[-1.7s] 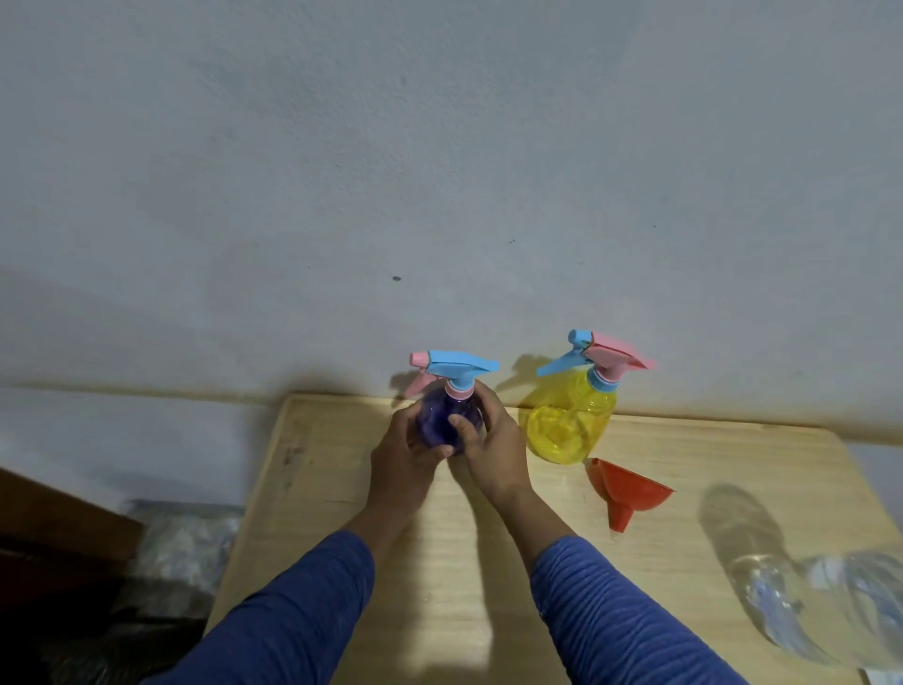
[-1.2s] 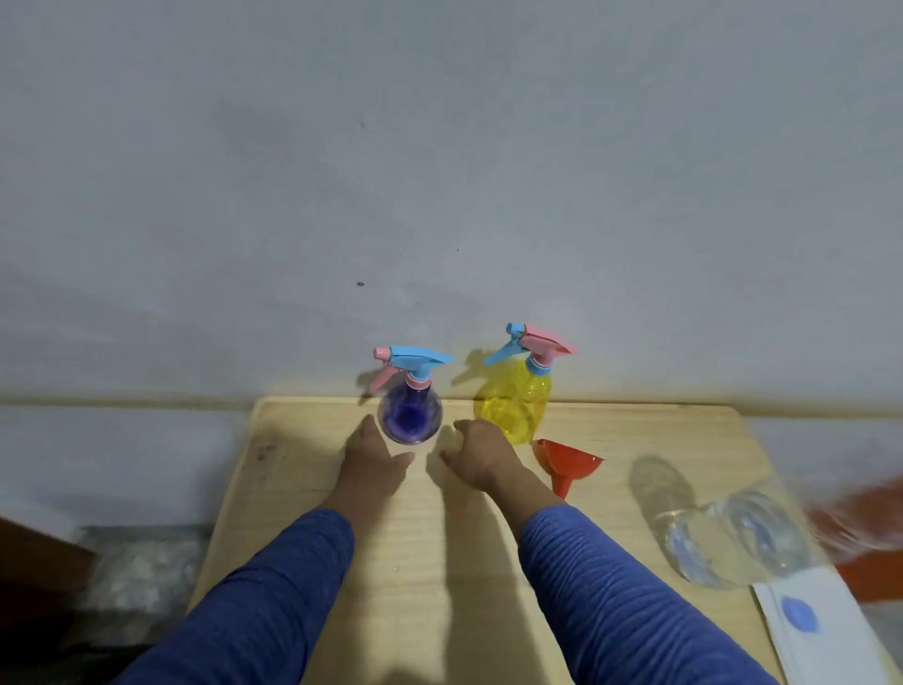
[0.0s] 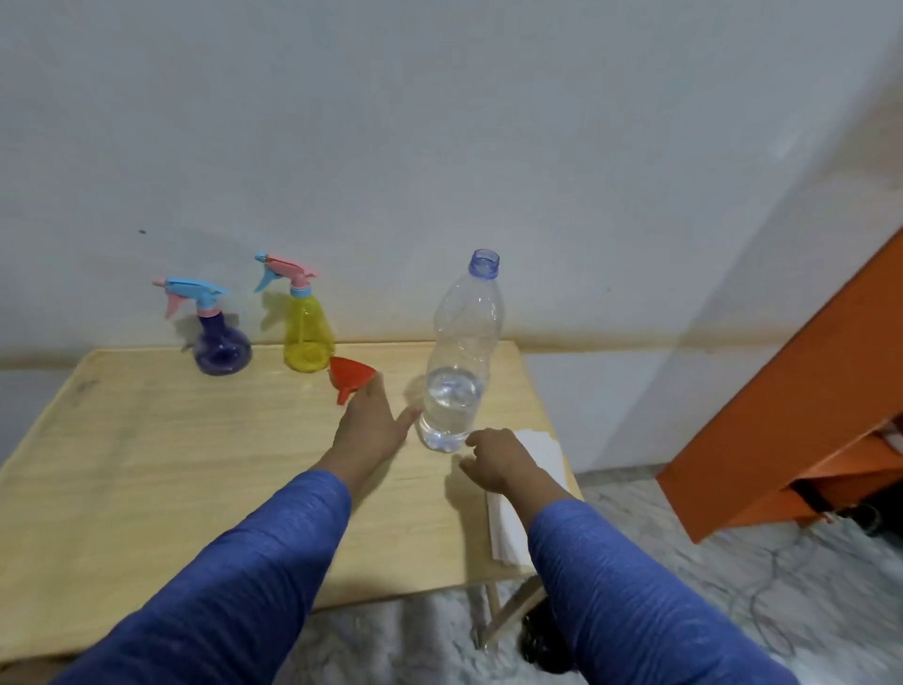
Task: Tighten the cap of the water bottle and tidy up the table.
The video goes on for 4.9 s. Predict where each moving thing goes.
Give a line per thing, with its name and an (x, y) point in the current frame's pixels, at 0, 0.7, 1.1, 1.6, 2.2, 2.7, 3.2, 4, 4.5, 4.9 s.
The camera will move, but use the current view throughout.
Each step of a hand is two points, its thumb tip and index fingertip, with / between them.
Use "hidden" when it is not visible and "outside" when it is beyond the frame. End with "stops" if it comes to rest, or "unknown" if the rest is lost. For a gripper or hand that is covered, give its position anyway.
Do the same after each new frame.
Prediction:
clear plastic water bottle: (463, 353) (469, 349) (467, 351) (465, 348) (465, 351) (464, 353) (463, 353) (465, 347) (446, 322) (445, 311)
blue bottle cap: hidden (516, 460) (536, 321) (489, 254) (490, 257) (486, 262) (483, 264) (485, 263) (453, 234) (453, 220)
left hand: (420, 404)/(376, 370) (486, 364)/(430, 307) (480, 360)/(439, 311) (479, 357)/(439, 312) (478, 357)/(441, 312) (475, 361)/(439, 317) (474, 361)/(439, 319) (431, 392)/(404, 345) (376, 379)/(338, 345) (382, 372)/(346, 340)
right hand: (468, 453)/(471, 437) (511, 463)/(504, 447) (523, 323)/(531, 311) (485, 270)/(484, 230) (464, 265)/(487, 251) (468, 267)/(475, 251) (465, 268)/(473, 249) (434, 364)/(499, 301) (421, 340)/(481, 295) (421, 323)/(479, 279)

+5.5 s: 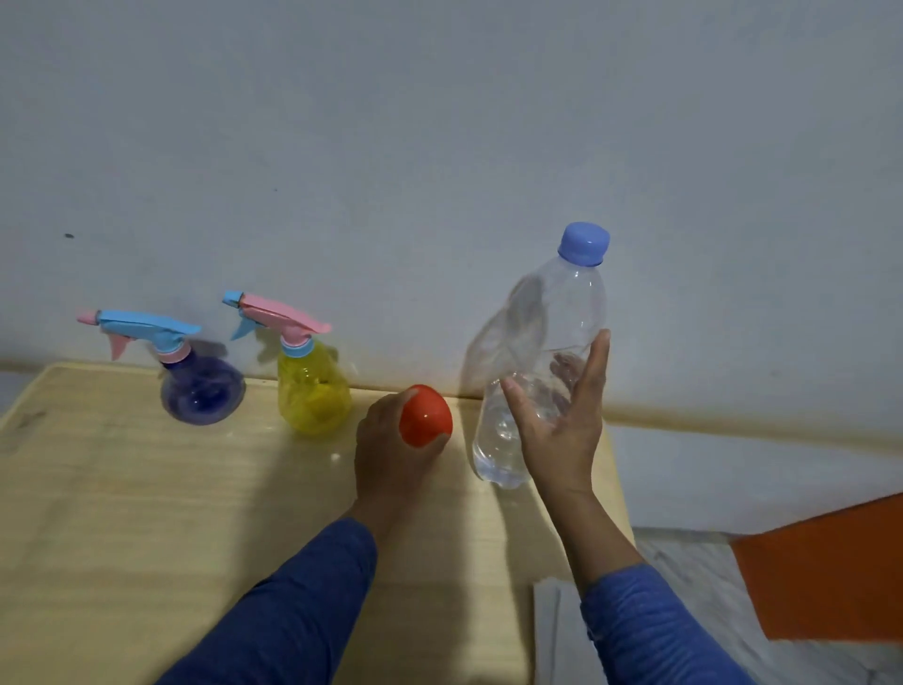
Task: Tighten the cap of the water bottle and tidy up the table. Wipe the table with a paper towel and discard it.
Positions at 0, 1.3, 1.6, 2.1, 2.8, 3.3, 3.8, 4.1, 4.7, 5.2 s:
clear plastic water bottle: (543, 360) (522, 343) stops
white paper towel sheet: (564, 633) (564, 633) (564, 633) (564, 633) (586, 665) (588, 673) (600, 677) (610, 577) (432, 480) (431, 493)
left hand: (448, 435)/(412, 389) (409, 470)/(398, 438) (489, 568)/(485, 535) outside outside outside (560, 641)/(565, 665) (580, 536)/(579, 536) (379, 529)/(374, 535) (417, 519)/(418, 467)
right hand: (501, 384)/(599, 332) (538, 541)/(562, 553) (592, 651)/(618, 641) outside outside outside outside (694, 664)/(685, 664) (485, 534)/(486, 537) (444, 517)/(466, 471)

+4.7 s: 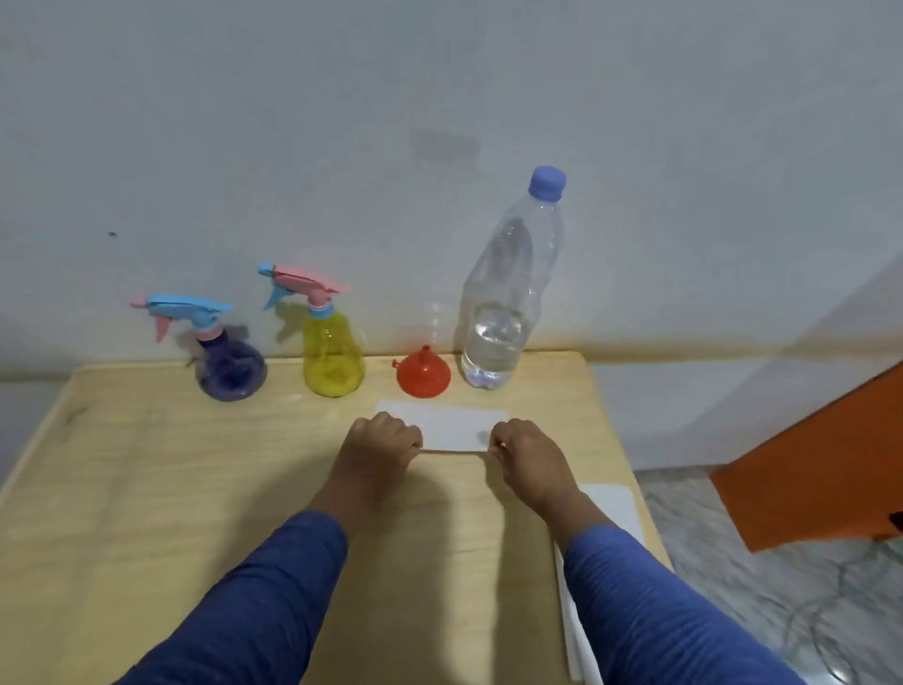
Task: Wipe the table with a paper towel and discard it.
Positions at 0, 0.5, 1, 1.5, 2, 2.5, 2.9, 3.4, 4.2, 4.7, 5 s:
white paper towel sheet: (443, 428) (445, 436) (400, 435) (222, 451) (108, 486) (135, 520) (328, 516) (450, 541) (63, 665) outside outside
left hand: (408, 458)/(406, 461) (440, 444)/(432, 410) (391, 445)/(378, 405) (210, 459)/(201, 421) (104, 504)/(81, 459) (141, 538)/(118, 493) (326, 536)/(316, 486) (446, 564)/(442, 511) outside/(64, 664) outside outside/(162, 668)
right hand: (498, 447)/(499, 451) (461, 443)/(473, 407) (404, 449)/(421, 411) (206, 461)/(252, 421) (114, 507)/(130, 460) (132, 553)/(160, 493) (340, 538)/(339, 488) (461, 583)/(463, 519) outside/(93, 638) outside outside/(194, 671)

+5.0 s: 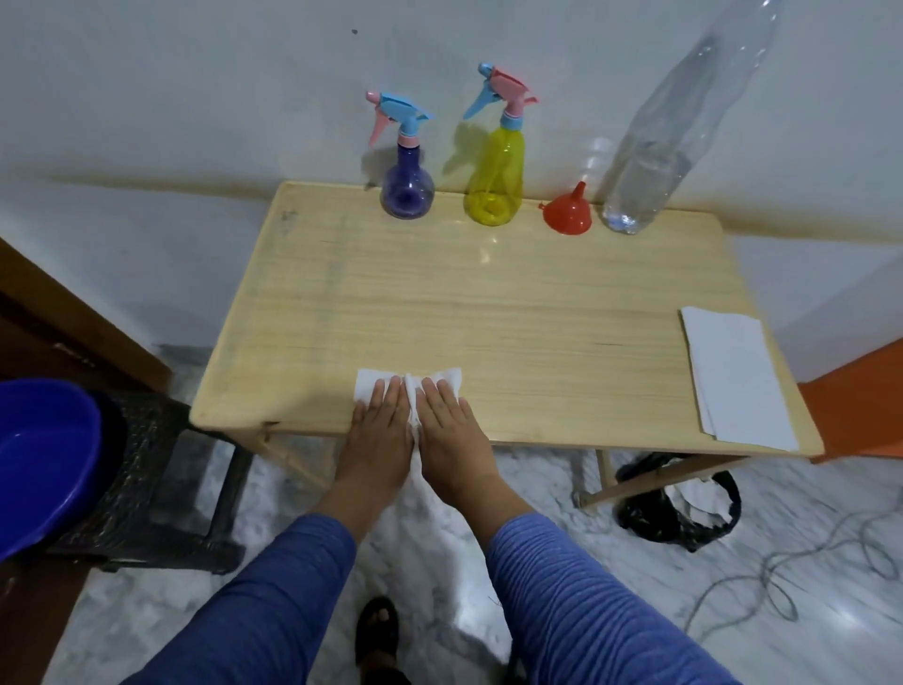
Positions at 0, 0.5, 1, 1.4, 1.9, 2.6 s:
white paper towel sheet: (409, 394) (561, 407) (672, 404) outside outside (812, 477)
left hand: (405, 420)/(400, 374) (546, 448)/(554, 416) (664, 395)/(661, 397) (902, 400)/outside outside (807, 470)/(792, 452)
right hand: (427, 424)/(423, 379) (587, 434)/(573, 421) (698, 398)/(686, 389) outside outside (831, 483)/(829, 473)

